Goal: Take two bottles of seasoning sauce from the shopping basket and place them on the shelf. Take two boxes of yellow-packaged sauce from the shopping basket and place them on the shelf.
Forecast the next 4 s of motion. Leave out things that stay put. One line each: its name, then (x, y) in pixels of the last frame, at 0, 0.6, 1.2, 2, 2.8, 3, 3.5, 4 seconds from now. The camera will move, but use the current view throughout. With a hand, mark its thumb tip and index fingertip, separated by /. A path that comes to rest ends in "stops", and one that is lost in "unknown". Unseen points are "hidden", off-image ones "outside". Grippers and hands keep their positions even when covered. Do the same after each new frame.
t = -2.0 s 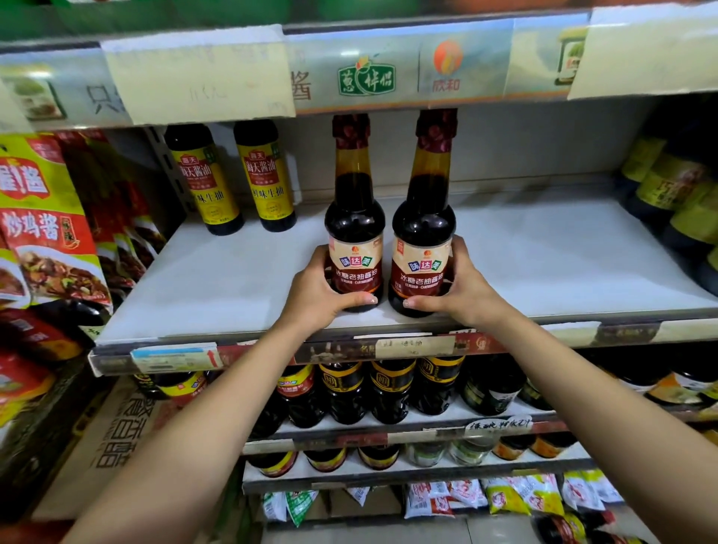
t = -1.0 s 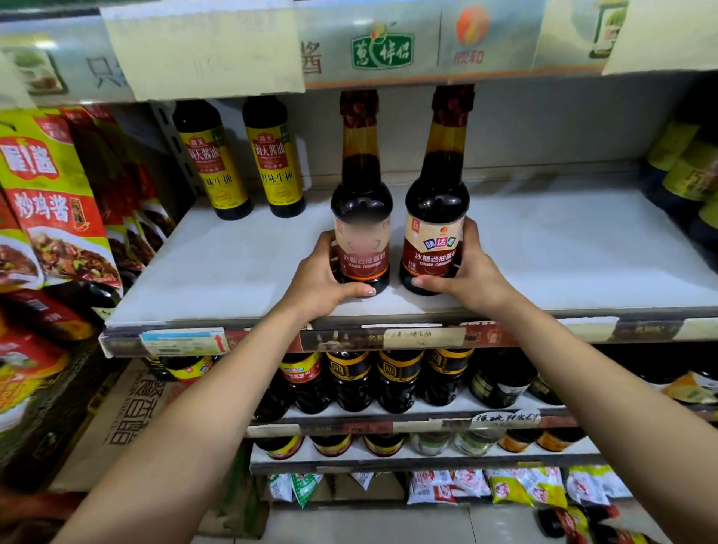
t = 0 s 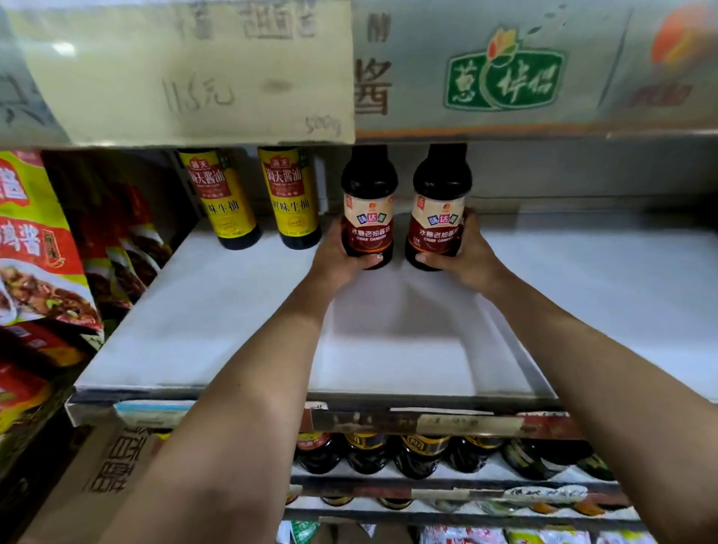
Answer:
left hand: (386, 263)/(357, 219) (376, 249)/(353, 210) (372, 243)/(349, 207) (363, 255)/(344, 218) (203, 479)/(208, 462) outside unknown
right hand: (419, 258)/(449, 213) (411, 241)/(441, 199) (412, 236)/(441, 201) (432, 249)/(444, 234) (317, 423)/(316, 405) outside outside outside

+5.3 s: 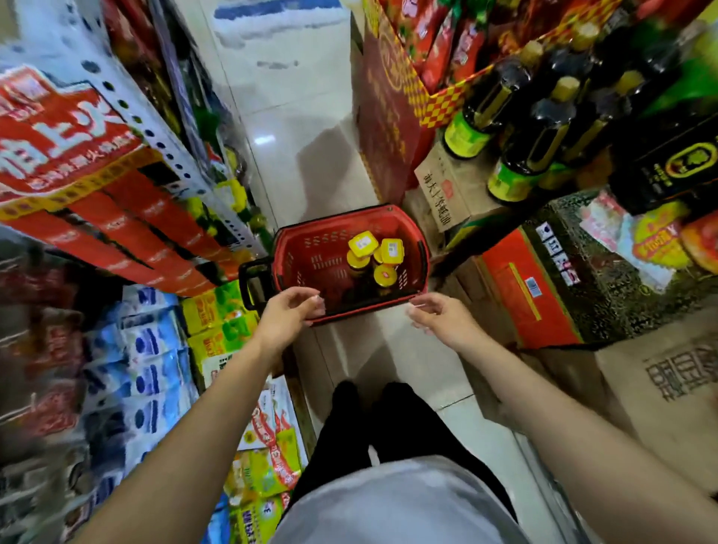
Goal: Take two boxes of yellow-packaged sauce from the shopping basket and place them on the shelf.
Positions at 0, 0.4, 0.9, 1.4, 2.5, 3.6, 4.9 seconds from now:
orange sauce tub with yellow lid: (362, 245) (362, 245) (362, 245) (363, 246) (362, 247) (415, 191) outside
orange sauce tub with yellow lid: (392, 251) (392, 251) (392, 251) (393, 253) (392, 251) (482, 214) outside
left hand: (318, 295)/(322, 293) (339, 249)/(339, 245) (350, 241)/(345, 239) (358, 244)/(354, 247) (362, 247)/(357, 243) (417, 190)/(413, 182) outside
right hand: (405, 309)/(407, 305) (398, 264)/(403, 260) (390, 253)/(394, 249) (388, 251)/(398, 257) (389, 252)/(397, 253) (478, 218)/(488, 220) outside

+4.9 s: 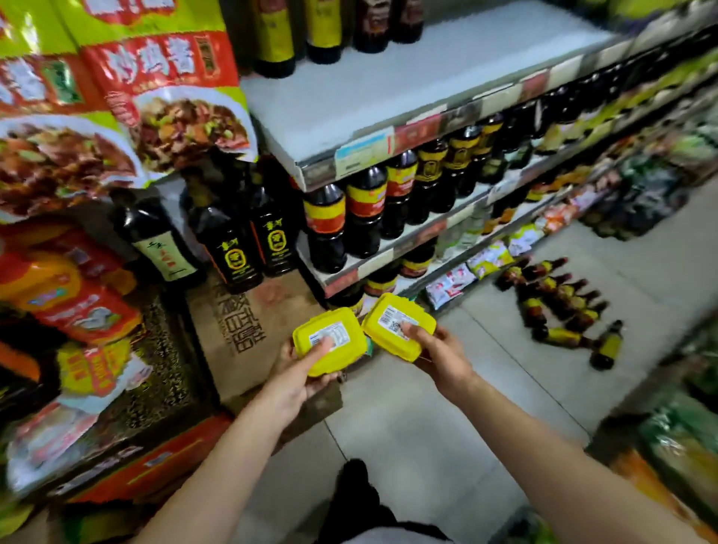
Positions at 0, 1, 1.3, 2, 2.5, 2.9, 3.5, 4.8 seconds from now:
orange sauce tub with yellow lid: (330, 342) (482, 228) (503, 185) (422, 41) (349, 46) (336, 49) (333, 49) (313, 50)
orange sauce tub with yellow lid: (398, 326) (556, 234) (558, 184) (473, 51) (392, 46) (379, 48) (375, 52) (354, 51)
left hand: (332, 338)/(318, 336) (476, 233)/(467, 225) (493, 190)/(481, 185) (407, 44)/(392, 49) (338, 46)/(328, 47) (320, 51)/(318, 55) (346, 74)/(299, 68) (312, 85)/(282, 69)
right hand: (402, 327)/(401, 319) (558, 232)/(549, 232) (557, 179)/(544, 185) (480, 31)/(456, 51) (389, 19)/(384, 31) (375, 24)/(377, 28) (381, 75)/(371, 36) (359, 69)/(353, 49)

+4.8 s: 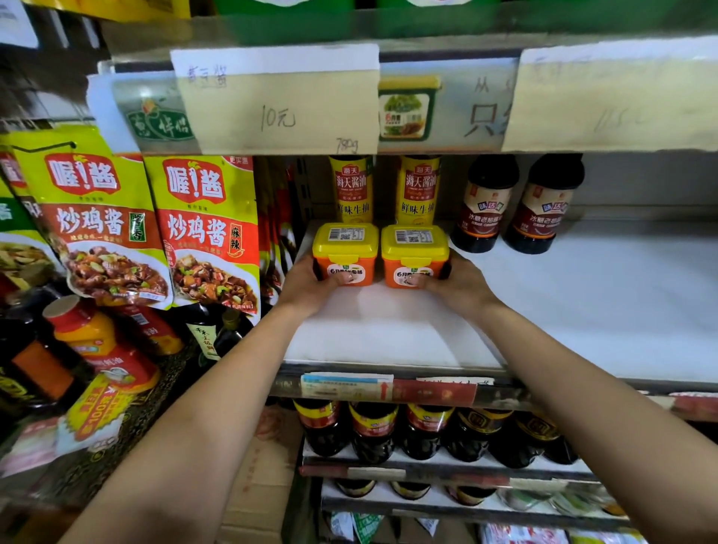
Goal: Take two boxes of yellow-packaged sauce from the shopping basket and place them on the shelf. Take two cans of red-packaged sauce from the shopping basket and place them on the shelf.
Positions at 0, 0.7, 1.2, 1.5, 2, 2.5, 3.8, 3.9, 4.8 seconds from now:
left hand: (349, 275)/(333, 249) (291, 318)/(288, 309) outside outside outside outside outside outside outside
right hand: (407, 277)/(422, 250) (386, 312)/(406, 281) (132, 477)/(162, 423) outside outside outside outside outside outside

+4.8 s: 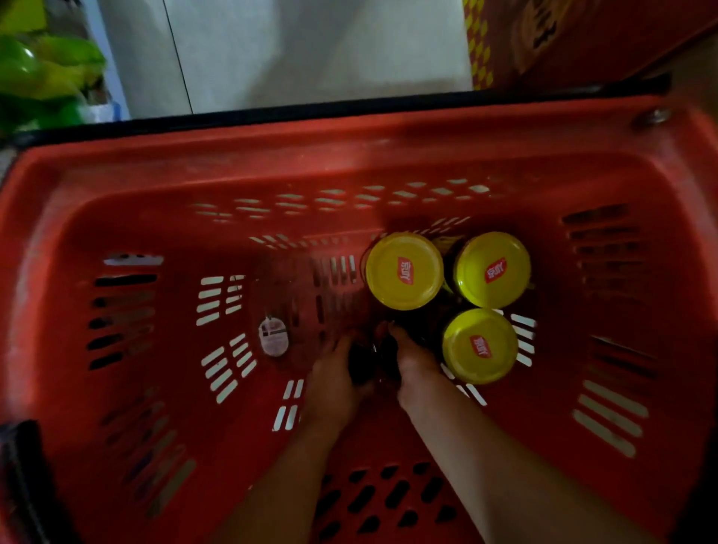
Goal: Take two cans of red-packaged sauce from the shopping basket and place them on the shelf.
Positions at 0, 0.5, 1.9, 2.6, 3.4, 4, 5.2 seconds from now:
red chili sauce jar with black lid: (361, 359) (304, 395) hidden hidden hidden hidden hidden
red chili sauce jar with black lid: (390, 353) (392, 389) hidden hidden hidden hidden hidden
left hand: (376, 378)/(367, 335) (327, 418)/(314, 358) unknown
right hand: (384, 323)/(379, 337) (370, 357)/(387, 371) unknown

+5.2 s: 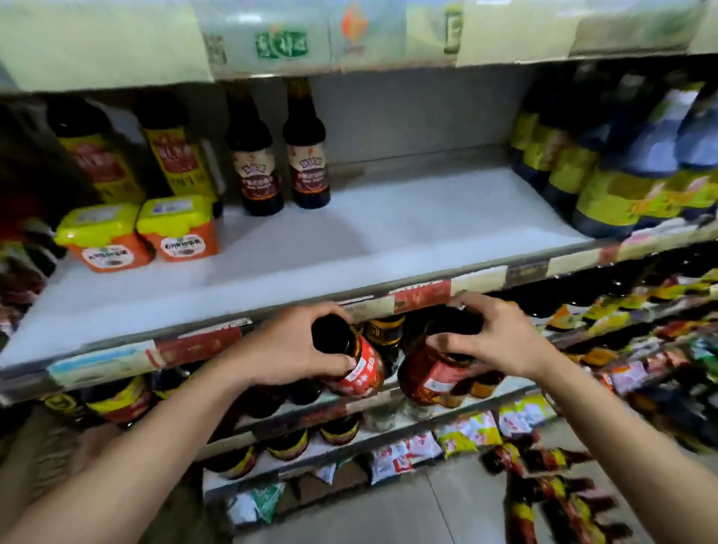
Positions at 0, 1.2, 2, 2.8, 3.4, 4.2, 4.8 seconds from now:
red chili sauce jar with black lid: (348, 357) (263, 224) (269, 221) stops
red chili sauce jar with black lid: (439, 359) (336, 209) stops
left hand: (356, 363)/(360, 325) (275, 218)/(276, 187) (279, 231)/(246, 176) (289, 257)/(259, 222) stops
right hand: (423, 340)/(444, 322) (316, 191)/(322, 166) (318, 211)/(331, 165) (323, 245)/(334, 200) (319, 241)/(337, 205) (320, 249)/(333, 204) (324, 247)/(339, 202)

